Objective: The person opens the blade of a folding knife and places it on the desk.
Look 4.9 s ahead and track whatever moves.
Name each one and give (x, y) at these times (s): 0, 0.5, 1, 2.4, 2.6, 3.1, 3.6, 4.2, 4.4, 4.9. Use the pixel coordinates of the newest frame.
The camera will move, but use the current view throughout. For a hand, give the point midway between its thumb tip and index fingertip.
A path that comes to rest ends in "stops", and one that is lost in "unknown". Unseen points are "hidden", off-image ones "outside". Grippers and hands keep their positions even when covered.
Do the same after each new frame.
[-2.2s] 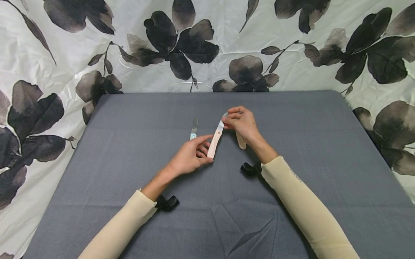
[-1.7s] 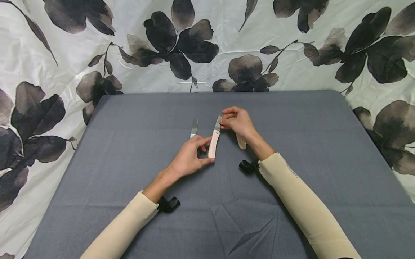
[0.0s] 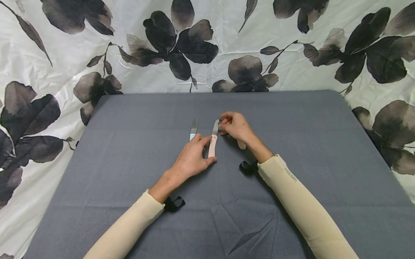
pink folding knife: (213, 140) (213, 129) stops
pink folding knife: (241, 144) (241, 144) (241, 144) (234, 145) (234, 144) (231, 132) (229, 129) (228, 135) (227, 136) (224, 135)
left hand: (219, 149) (226, 149) (231, 150) (237, 153) (237, 152) (235, 140) (235, 137) (232, 135) (232, 136) (229, 137)
right hand: (224, 121) (237, 123) (241, 126) (241, 136) (241, 133) (239, 123) (238, 123) (237, 126) stops

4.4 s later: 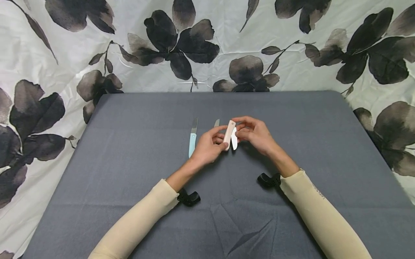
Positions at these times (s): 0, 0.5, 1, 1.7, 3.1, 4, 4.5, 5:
pink folding knife: (229, 135) (226, 135) (224, 134) (224, 137) (224, 140) (223, 144) (223, 148) (227, 146)
left hand: (233, 135) (230, 137) (228, 136) (226, 141) (222, 144) (219, 148) (217, 150) (222, 148)
right hand: (239, 127) (239, 128) (237, 129) (240, 133) (243, 137) (241, 141) (240, 143) (242, 134)

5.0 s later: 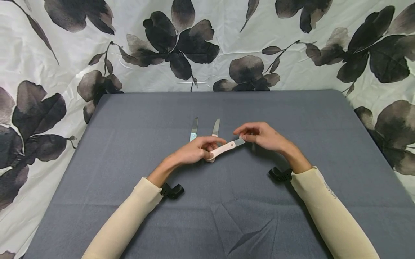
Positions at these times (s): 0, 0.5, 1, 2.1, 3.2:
left hand: (224, 150) (230, 147) (233, 153) (238, 154) (239, 158)
right hand: (243, 135) (248, 127) (251, 124) (248, 124) (247, 128)

